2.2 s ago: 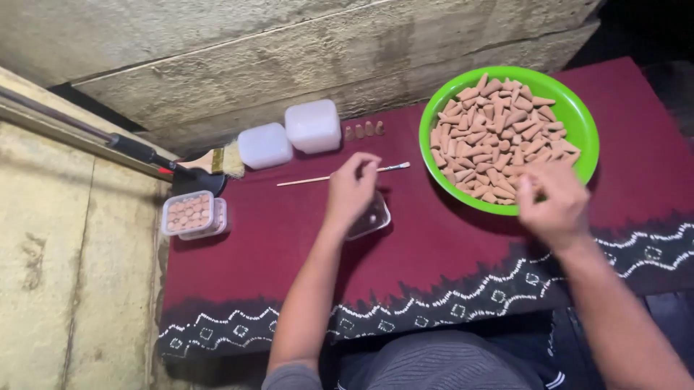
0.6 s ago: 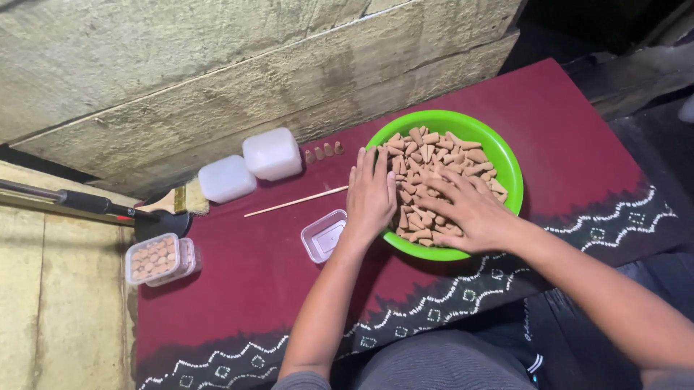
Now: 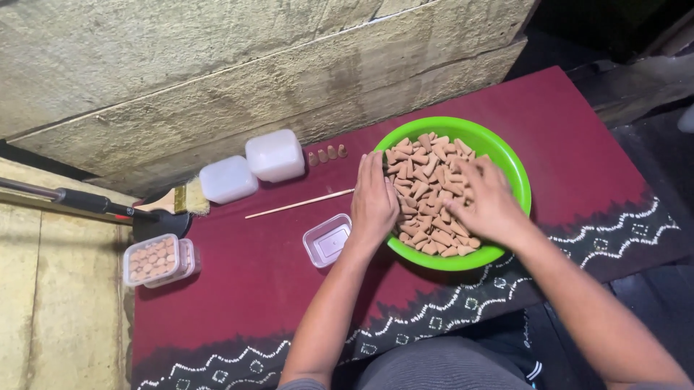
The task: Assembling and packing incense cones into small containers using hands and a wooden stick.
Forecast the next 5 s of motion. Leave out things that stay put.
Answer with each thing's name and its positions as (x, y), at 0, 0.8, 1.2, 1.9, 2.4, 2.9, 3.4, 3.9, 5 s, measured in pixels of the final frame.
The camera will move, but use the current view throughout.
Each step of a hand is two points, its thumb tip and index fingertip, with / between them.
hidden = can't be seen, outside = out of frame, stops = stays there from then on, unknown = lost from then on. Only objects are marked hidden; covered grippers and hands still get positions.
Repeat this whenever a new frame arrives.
left hand: (384, 181)/(380, 154) (391, 177)/(382, 151) (387, 179)/(381, 150) (384, 178)/(378, 154) (386, 184)/(391, 160) (450, 248)/(468, 197) (444, 150)/(442, 135) (470, 249)/(481, 211) (473, 203)/(443, 164)
right hand: (445, 208)/(454, 163) (402, 210)/(393, 190) (439, 210)/(432, 188) (450, 198)/(458, 163) (419, 251)/(406, 236) (509, 180)/(514, 145) (512, 179)/(511, 144) stops

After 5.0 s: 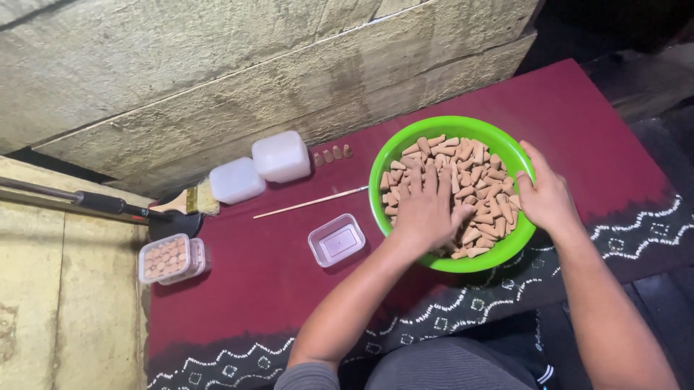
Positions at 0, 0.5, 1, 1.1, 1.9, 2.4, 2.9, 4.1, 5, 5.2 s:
left hand: (477, 203)/(448, 164) (488, 258)/(478, 214) (496, 220)/(504, 195) (470, 205)/(488, 184) (478, 222)/(477, 189) (454, 235)/(460, 228) (466, 190)/(449, 158) (485, 186)/(473, 147) (433, 238)/(433, 245) (434, 236)/(436, 243)

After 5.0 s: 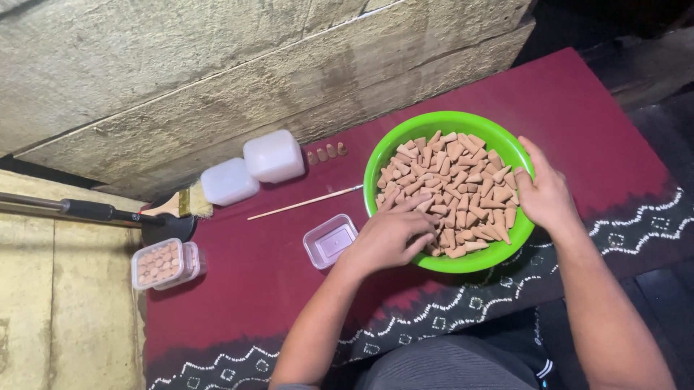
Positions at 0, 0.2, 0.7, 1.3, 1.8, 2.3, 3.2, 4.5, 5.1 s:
small brown incense cone: hidden hidden hidden hidden hidden (410, 179) hidden (403, 214) (348, 136)
left hand: (430, 239)/(431, 245) (431, 237)/(434, 243) (428, 185)/(418, 163) (423, 175)/(421, 141) (427, 223)/(424, 214) (405, 174)/(410, 168) (400, 230)/(392, 216) (398, 215)/(402, 211) (350, 137)/(352, 132)

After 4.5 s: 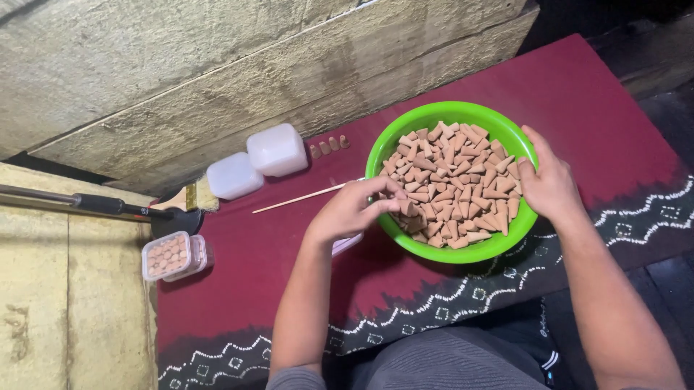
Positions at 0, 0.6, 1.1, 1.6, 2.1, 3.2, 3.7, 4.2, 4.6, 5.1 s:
small brown incense cone: (403, 204) (349, 126) (349, 131) (350, 135) stops
left hand: (399, 205)/(403, 201) (351, 128)/(353, 123) (350, 135)/(353, 136) (343, 136)/(350, 135) (400, 143)/(392, 125) (465, 146)/(461, 114) (468, 229)/(464, 208) (464, 175)/(468, 155) (425, 152)/(411, 122) (378, 155)/(383, 134)
right hand: (524, 161)/(524, 128) (524, 161)/(523, 128) (523, 161)/(523, 128) (525, 160)/(525, 128) (524, 159)/(525, 126) (525, 161)/(525, 129) (526, 162)/(527, 130) (526, 164)/(526, 131) (512, 156)/(504, 134) (399, 190)/(400, 171)

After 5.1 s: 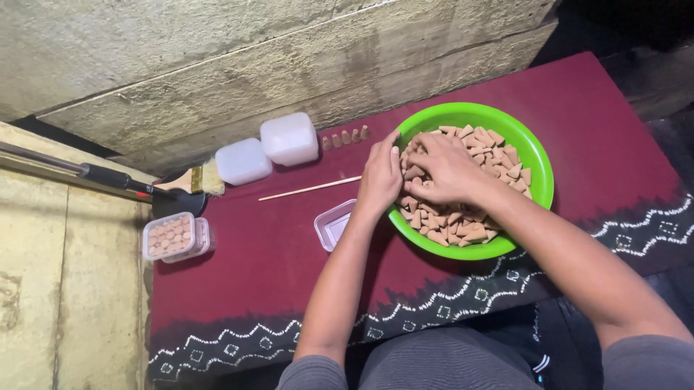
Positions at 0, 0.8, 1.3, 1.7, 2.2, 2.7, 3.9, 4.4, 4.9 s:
green plastic bowl of incense cones: (468, 181) (468, 181) (467, 180) (468, 181) (466, 180) (465, 181) (480, 164) stops
small brown incense cone: hidden hidden hidden hidden hidden hidden (460, 138) (455, 146) (355, 163)
left hand: (393, 149)/(398, 130) (388, 159)/(399, 131) (388, 161)/(397, 132) (386, 160)/(396, 132) (383, 157)/(394, 130) (383, 156)/(393, 131) (402, 141)/(406, 130) (417, 141)/(430, 133) (349, 167)/(352, 160)
right hand: (409, 187)/(411, 167) (434, 229)/(417, 192) (453, 159)/(444, 140) (464, 171)/(461, 154) (409, 194)/(404, 188) (409, 217)/(408, 200) (466, 133)/(470, 130) (459, 119)/(453, 146) (364, 156)/(368, 164)

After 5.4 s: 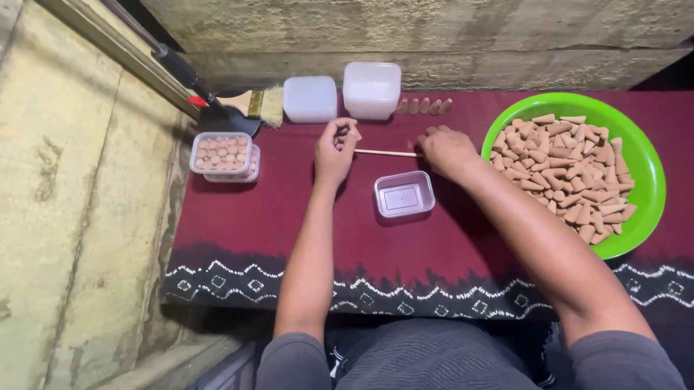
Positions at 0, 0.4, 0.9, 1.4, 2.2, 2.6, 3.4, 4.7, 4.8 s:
thin wooden-handled brush: (380, 153) (384, 135) (431, 155) (459, 172) (473, 183) (476, 183) (471, 194) stops
small brown incense cone: (354, 133) (344, 147) (359, 148) (368, 148) (386, 142) (386, 147) stops
left hand: (354, 133)/(355, 123) (344, 145)/(345, 137) (359, 149)/(362, 143) (366, 146)/(368, 139) (385, 145)/(387, 136) stops
right hand: (429, 158)/(424, 144) (437, 161)/(432, 148) (453, 166)/(454, 160) (450, 153)/(448, 153) (432, 161)/(428, 155) (428, 165)/(422, 160) (431, 167)/(423, 159) (424, 172)/(417, 168) (429, 172)/(420, 165)

